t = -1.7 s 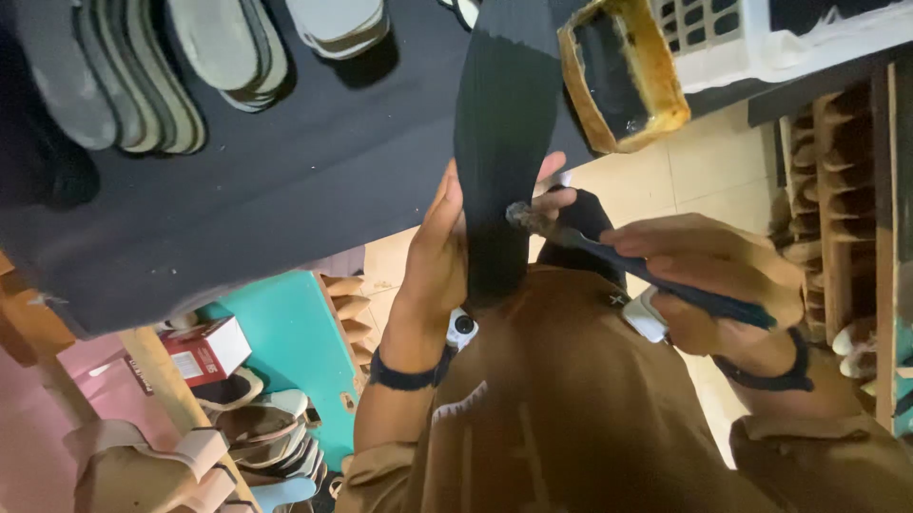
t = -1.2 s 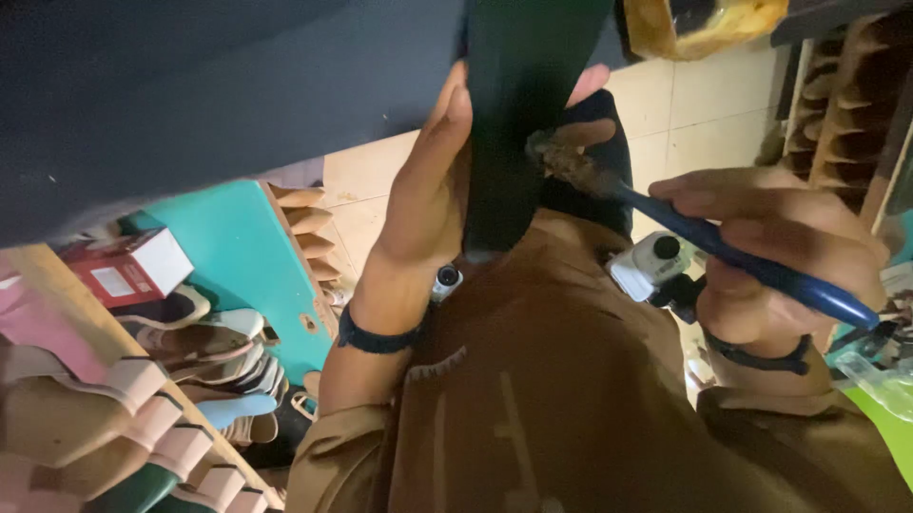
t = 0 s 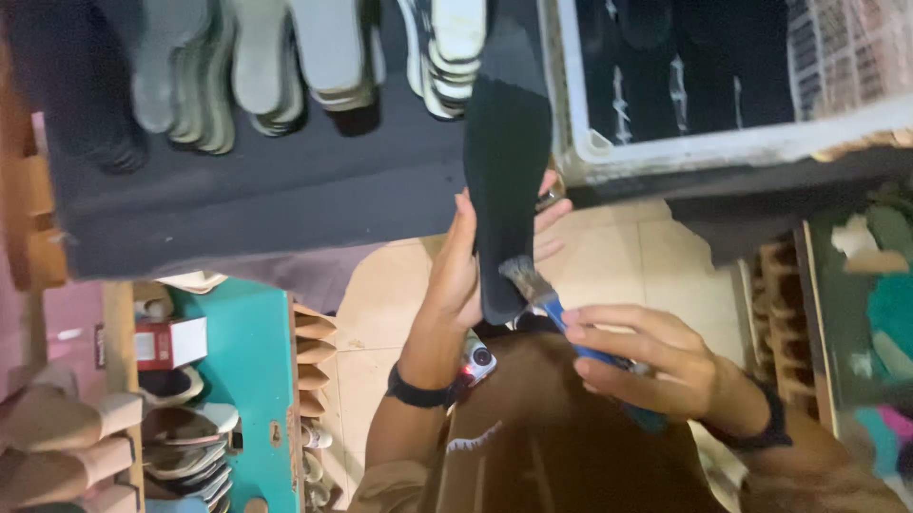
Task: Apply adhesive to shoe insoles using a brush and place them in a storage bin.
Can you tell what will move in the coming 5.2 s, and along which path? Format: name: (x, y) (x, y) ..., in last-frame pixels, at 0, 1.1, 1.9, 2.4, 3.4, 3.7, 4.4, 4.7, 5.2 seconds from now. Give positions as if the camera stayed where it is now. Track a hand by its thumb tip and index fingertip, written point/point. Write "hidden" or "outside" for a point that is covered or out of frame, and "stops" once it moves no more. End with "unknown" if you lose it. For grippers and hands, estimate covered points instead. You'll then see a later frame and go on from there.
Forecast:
black insole: (506, 160) (549, 112) (569, 99) (581, 99) (502, 101) (455, 109) (358, 118) (323, 126) (297, 125)
blue-handled glue brush: (578, 339) (648, 265) (673, 261) (667, 234) (551, 197) (487, 269) (359, 277) (375, 244) (331, 280)
left hand: (456, 194)/(510, 158) (494, 177)/(531, 146) (519, 139)/(559, 110) (527, 148)/(562, 115) (459, 159)/(493, 120) (370, 138)/(443, 104) (258, 158)/(356, 117) (265, 163)/(328, 128) (254, 159)/(297, 124)
right hand: (584, 372)/(583, 355) (648, 296)/(648, 272) (670, 286)/(688, 265) (676, 261)/(678, 239) (551, 235)/(554, 218) (485, 298)/(481, 278) (363, 298)/(356, 280) (369, 265)/(368, 245) (332, 302)/(328, 280)

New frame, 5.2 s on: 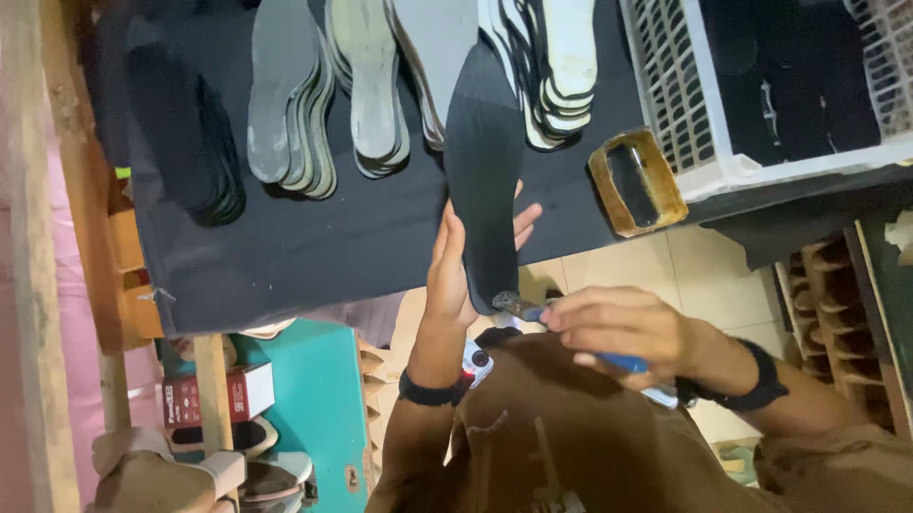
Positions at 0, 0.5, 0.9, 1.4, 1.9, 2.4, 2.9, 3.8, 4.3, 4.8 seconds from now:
black insole: (485, 174) (526, 201) (502, 192) (482, 203) (499, 200) (542, 202) (628, 244) hidden hidden outside
blue-handled glue brush: (568, 332) (657, 196) (585, 287) (650, 190) (632, 186) (642, 168) stops
left hand: (448, 211)/(476, 172) (482, 231)/(512, 193) (463, 216)/(489, 181) (449, 220)/(468, 185) (466, 215)/(484, 183) (501, 213)/(527, 183) (575, 250)/(614, 236) (562, 227)/(589, 212) (547, 218)/(564, 202) (560, 210)/(570, 196)
right hand: (570, 354)/(569, 333) (655, 217)/(658, 193) (593, 300)/(595, 279) (648, 224)/(648, 198) (613, 230)/(613, 191) (652, 250)/(662, 208) (746, 209)/(739, 181) unknown

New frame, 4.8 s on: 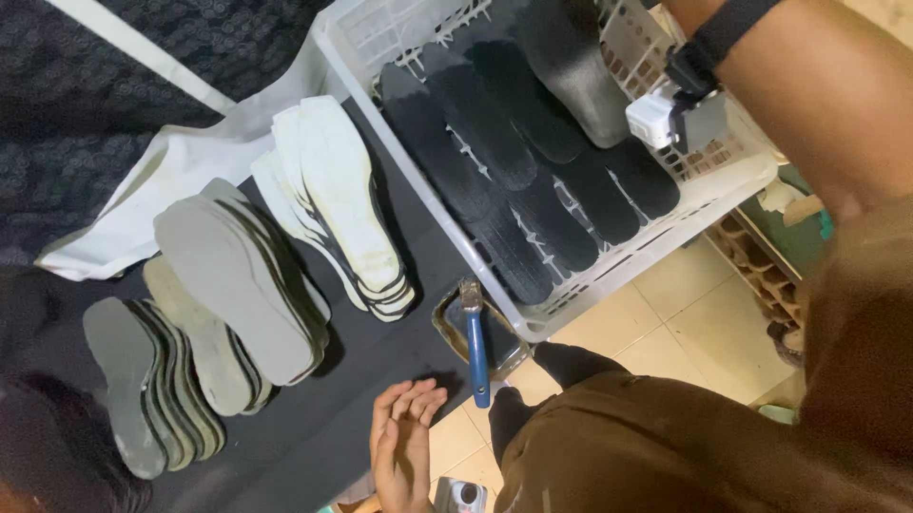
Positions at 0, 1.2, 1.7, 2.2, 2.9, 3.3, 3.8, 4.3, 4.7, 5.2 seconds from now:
black insole: (573, 68) hidden (583, 89) stops
black insole: (43, 453) (43, 453) (43, 453) (43, 453) (43, 453) (43, 453) (43, 453) (43, 453) (43, 453) outside
left hand: (390, 420)/(407, 383) (387, 392)/(402, 360) (371, 395)/(386, 365) (272, 493)/(282, 465) outside outside outside/(10, 512) outside outside outside

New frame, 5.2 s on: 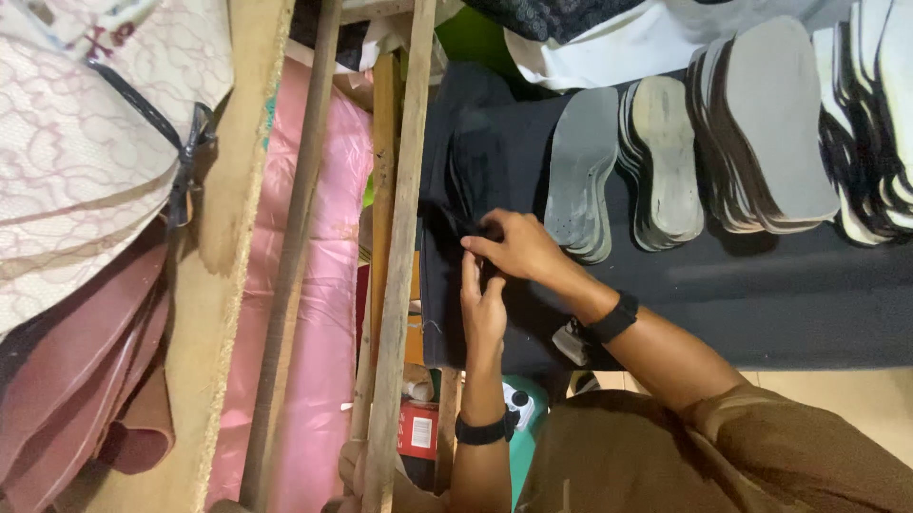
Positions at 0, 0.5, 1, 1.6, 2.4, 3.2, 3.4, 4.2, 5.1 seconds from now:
black insole: (482, 185) (494, 207) (561, 286) (758, 267) (892, 299) outside outside outside (874, 302)
left hand: (499, 272)/(476, 238) (494, 282)/(483, 258) (587, 301)/(597, 257) (842, 276)/(891, 249) outside outside outside outside outside
right hand: (468, 239)/(486, 221) (530, 206)/(529, 227) (706, 292)/(684, 315) outside outside outside outside outside outside

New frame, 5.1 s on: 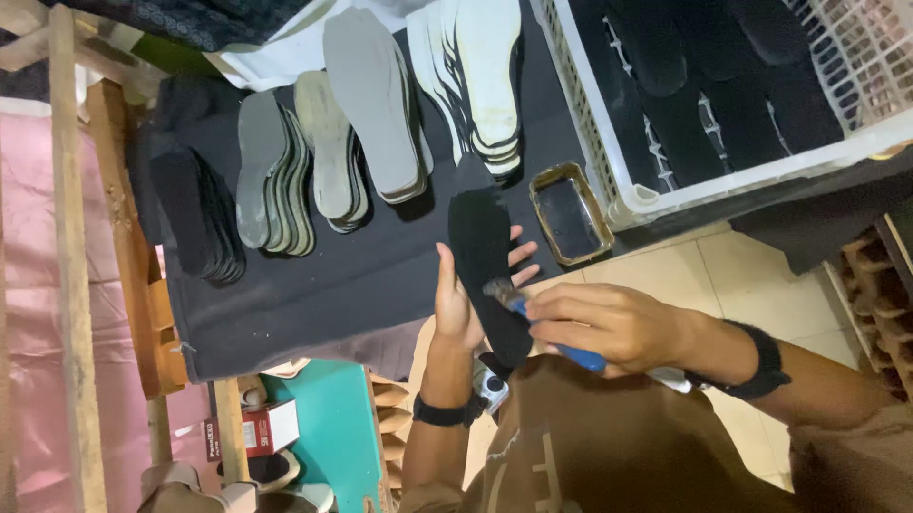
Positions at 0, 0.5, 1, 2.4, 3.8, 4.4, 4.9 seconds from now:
blue-handled glue brush: (542, 325) (589, 239) (585, 277) (588, 262) (598, 273) (591, 313) (544, 334)
black insole: (485, 262) (506, 271) (502, 277) (497, 281) (533, 265) (531, 250) (506, 240)
left hand: (436, 242)/(505, 221) (456, 248)/(531, 239) (451, 252)/(523, 243) (446, 263)/(524, 270) (502, 259)/(536, 243) (492, 257)/(514, 226) (472, 253)/(492, 219)
right hand: (556, 341)/(540, 324) (584, 260)/(583, 233) (575, 300)/(573, 279) (581, 288)/(579, 262) (586, 294)/(590, 275) (586, 334)/(579, 313) (557, 353)/(542, 336)

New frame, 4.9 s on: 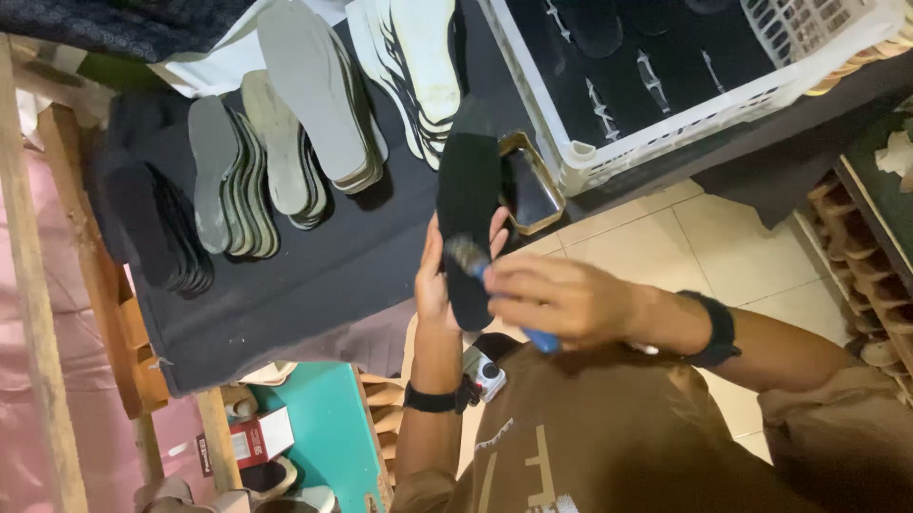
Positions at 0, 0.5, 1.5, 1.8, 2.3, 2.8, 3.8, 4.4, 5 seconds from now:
blue-handled glue brush: (502, 294) (525, 233) (536, 307) (548, 262) (539, 309) (530, 320) (426, 339) (327, 332) (271, 327)
black insole: (468, 214) (463, 221) (475, 183) (470, 181) (444, 173) (414, 183) (330, 207) (293, 237) (302, 255)
left hand: (434, 229)/(453, 195) (425, 244)/(444, 208) (438, 211)/(451, 172) (432, 211)/(444, 170) (410, 208)/(424, 166) (386, 214)/(394, 173) (305, 236)/(309, 196) (261, 264)/(279, 228) (250, 268)/(283, 234)
right hand: (520, 314)/(501, 296) (518, 257)/(517, 239) (544, 322)/(536, 306) (548, 288)/(541, 274) (543, 333)/(530, 318) (533, 340)/(522, 328) (431, 354)/(415, 342) (332, 337)/(324, 326) (291, 349)/(258, 339)

